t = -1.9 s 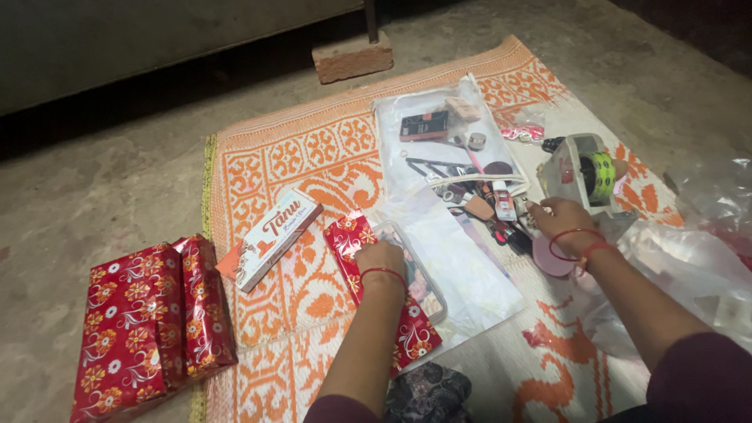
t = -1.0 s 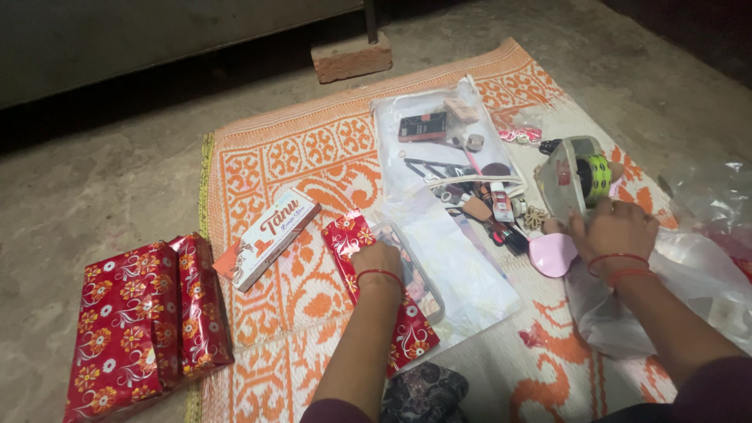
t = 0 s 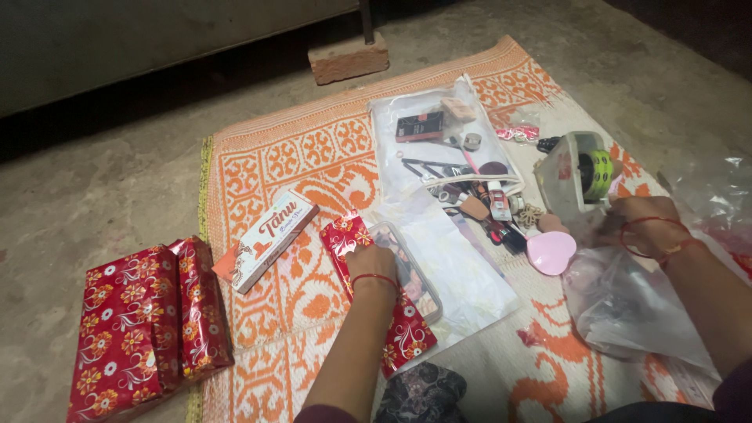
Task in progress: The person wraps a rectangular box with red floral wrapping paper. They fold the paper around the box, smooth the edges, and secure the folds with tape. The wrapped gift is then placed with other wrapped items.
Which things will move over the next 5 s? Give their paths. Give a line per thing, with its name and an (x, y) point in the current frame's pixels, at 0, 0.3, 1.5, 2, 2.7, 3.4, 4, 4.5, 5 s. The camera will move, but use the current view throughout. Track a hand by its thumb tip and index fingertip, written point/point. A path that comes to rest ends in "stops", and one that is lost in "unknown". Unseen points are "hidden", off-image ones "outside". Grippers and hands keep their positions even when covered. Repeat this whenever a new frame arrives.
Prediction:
left hand: (384, 263)/(380, 263) (385, 269)/(381, 266) (384, 271)/(381, 269) (383, 267)/(381, 266) (385, 277)/(380, 265) (384, 281)/(379, 269) (384, 292)/(374, 276) (391, 294)/(376, 275) (392, 291)/(376, 273)
right hand: (609, 205)/(606, 210) (618, 199)/(621, 193) (599, 214)/(600, 221) (598, 215)/(597, 224) (599, 213)/(597, 221) (551, 223)/(555, 229) (408, 257)/(412, 262) (399, 264)/(404, 268) (396, 268)/(405, 273)

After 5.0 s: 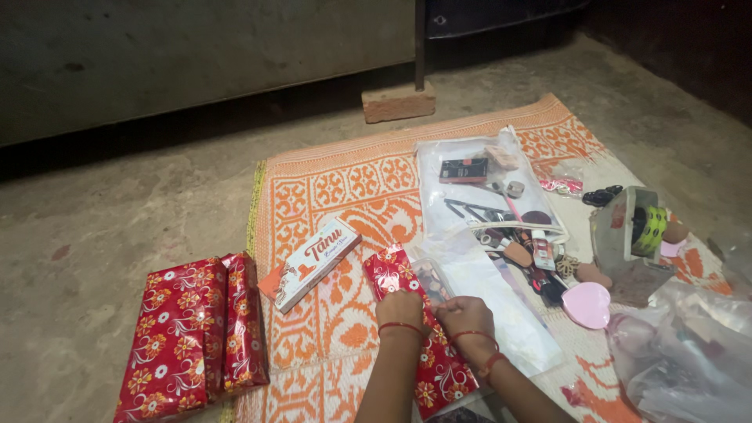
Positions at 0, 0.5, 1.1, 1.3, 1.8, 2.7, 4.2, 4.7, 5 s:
left hand: (428, 331)/(412, 311) (426, 326)/(416, 311) (427, 325)/(420, 298) (429, 325)/(417, 295) (429, 328)/(422, 274) (425, 322)/(426, 286) (424, 318)/(423, 297) (426, 324)/(422, 301) (424, 322)/(418, 314)
right hand: (434, 308)/(442, 315) (435, 309)/(440, 312) (440, 306)/(446, 308) (435, 310)/(449, 309) (434, 306)/(476, 305) (449, 311)/(463, 306) (481, 318)/(479, 306) (448, 345)/(428, 304) (449, 356)/(432, 299)

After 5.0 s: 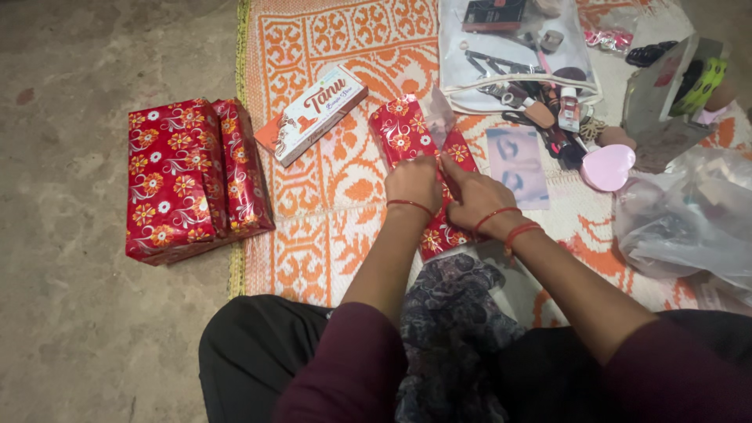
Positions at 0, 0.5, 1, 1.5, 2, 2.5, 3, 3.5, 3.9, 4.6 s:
left hand: (433, 178)/(428, 171) (456, 154)/(429, 160) (462, 139)/(441, 125) (436, 112)/(428, 124) (430, 114)/(418, 125) (427, 112)/(415, 123) (437, 160)/(411, 149) (442, 175)/(439, 159) (454, 192)/(433, 164) (445, 164)/(433, 171)
right hand: (457, 207)/(445, 152) (446, 214)/(447, 186) (444, 214)/(453, 190) (442, 213)/(440, 156) (435, 215)/(437, 174) (438, 203)/(435, 166) (435, 205)/(436, 171) (437, 217)/(443, 197) (557, 150)/(561, 150) (588, 140)/(596, 143)

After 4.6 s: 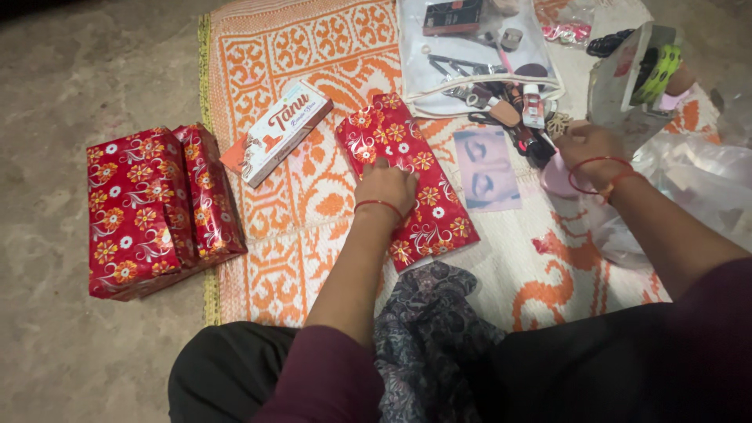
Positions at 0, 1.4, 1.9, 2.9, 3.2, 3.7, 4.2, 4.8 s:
left hand: (416, 175)/(406, 182) (427, 207)/(405, 188) stops
right hand: (557, 140)/(566, 142) (645, 119)/(647, 131) (662, 133)/(654, 125) (654, 104)/(682, 92) (658, 99)/(670, 89) (671, 114)/(671, 112) (656, 125)/(672, 122) (648, 127)/(652, 142)

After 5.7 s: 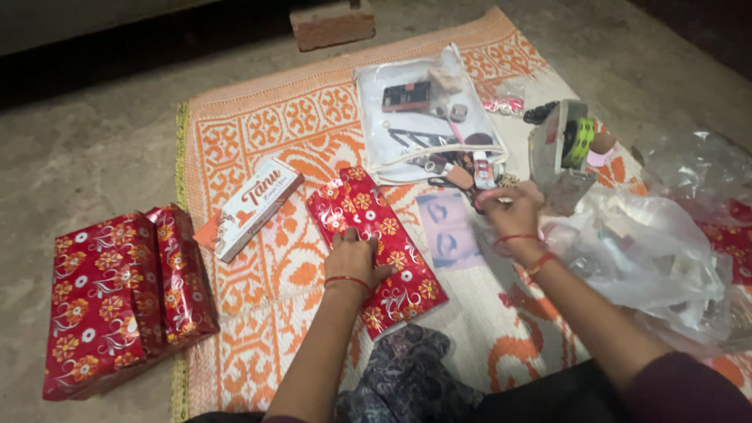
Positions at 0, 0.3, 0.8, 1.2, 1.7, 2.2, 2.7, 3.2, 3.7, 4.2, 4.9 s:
left hand: (393, 273)/(374, 248) (395, 274)/(375, 243) (394, 280)/(376, 237) (394, 280)/(377, 238) (391, 280)/(379, 244) (387, 275)/(380, 239) (387, 274)/(378, 235) (394, 278)/(374, 233) (397, 280)/(375, 235) (394, 279)/(373, 235) (397, 277)/(365, 224)
right hand: (486, 201)/(486, 201) (415, 229)/(414, 231) (390, 247)/(394, 246) (383, 250)/(389, 246) (382, 250)/(386, 248) (379, 258)/(385, 254) (380, 257)/(382, 242) (384, 254)/(380, 230) (382, 244)/(383, 215) (380, 256)/(387, 216) (386, 247)/(408, 217)

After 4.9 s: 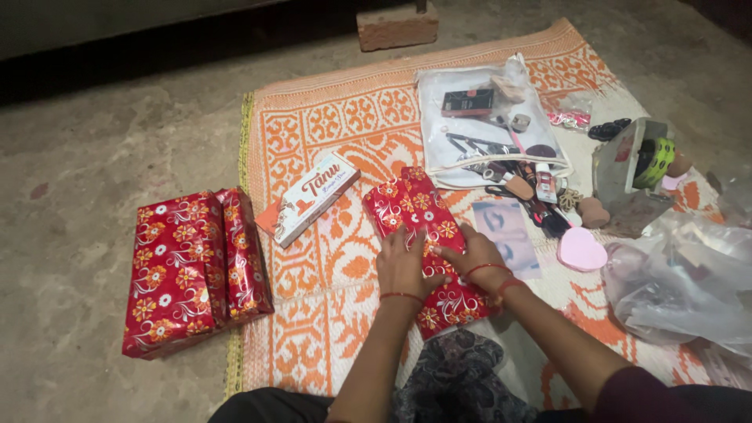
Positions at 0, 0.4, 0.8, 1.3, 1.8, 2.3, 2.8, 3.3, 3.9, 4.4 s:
box in red floral wrapping paper: (427, 250) (434, 252) (431, 255) (410, 229) (418, 175) (434, 195) (447, 224) (455, 224) (452, 232) (452, 235)
left hand: (447, 284)/(419, 227) (411, 249)/(379, 251) (409, 253)/(389, 250) (389, 217)/(370, 208) (389, 179)/(369, 164) (404, 215)/(389, 198) (413, 238)/(395, 216) (422, 229)/(413, 197) (424, 223)/(425, 206) (434, 246)/(426, 209)
right hand: (436, 252)/(459, 225) (442, 251)/(448, 254) (441, 252)/(446, 259) (426, 239)/(425, 226) (437, 206)/(444, 169) (469, 223)/(462, 193) (472, 251)/(462, 229) (461, 246)/(483, 205) (470, 235)/(487, 201) (480, 247)/(479, 203)

